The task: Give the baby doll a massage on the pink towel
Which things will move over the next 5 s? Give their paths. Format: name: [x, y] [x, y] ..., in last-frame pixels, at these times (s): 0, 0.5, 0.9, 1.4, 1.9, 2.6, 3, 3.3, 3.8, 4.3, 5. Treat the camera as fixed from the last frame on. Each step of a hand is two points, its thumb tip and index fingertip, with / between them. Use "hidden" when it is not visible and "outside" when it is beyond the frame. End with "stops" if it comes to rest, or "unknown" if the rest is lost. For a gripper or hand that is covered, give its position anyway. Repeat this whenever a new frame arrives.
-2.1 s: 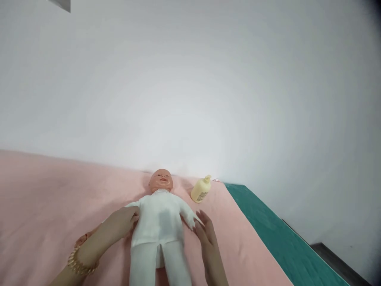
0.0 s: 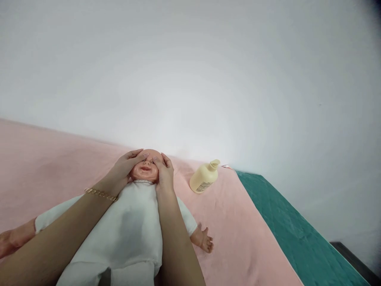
baby doll in white outfit: [126, 226] [135, 225] [133, 226] stops
right hand: [154, 157]/[161, 154] [159, 156]/[162, 152] [160, 158]/[164, 153] [157, 154]/[161, 153] [156, 157]/[163, 154] [161, 158]/[163, 153] [161, 155]/[162, 153] [158, 153]/[162, 153] [155, 156]/[163, 155] [158, 156]/[163, 155] [161, 158]/[163, 154]

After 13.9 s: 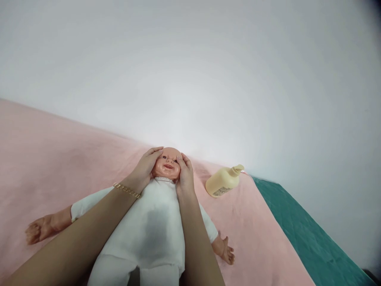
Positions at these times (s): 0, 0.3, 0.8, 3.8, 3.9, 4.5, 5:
left hand: [164, 151]/[165, 148] [164, 151]/[165, 148] [163, 151]/[164, 148] [167, 173]/[157, 154] unknown
right hand: [177, 157]/[181, 154] [177, 156]/[181, 154] [178, 156]/[181, 154] [168, 173]/[182, 159] [168, 172]/[183, 159] [177, 168]/[184, 160] [168, 172]/[183, 159]

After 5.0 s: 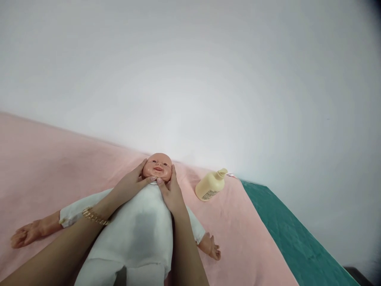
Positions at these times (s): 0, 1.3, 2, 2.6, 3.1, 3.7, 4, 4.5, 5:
right hand: [157, 177]/[173, 165] [169, 171]/[172, 164] [168, 171]/[172, 164] [162, 173]/[172, 164] [159, 176]/[172, 164] [161, 175]/[172, 164] [162, 174]/[172, 164] [164, 173]/[173, 164] [165, 172]/[173, 165]

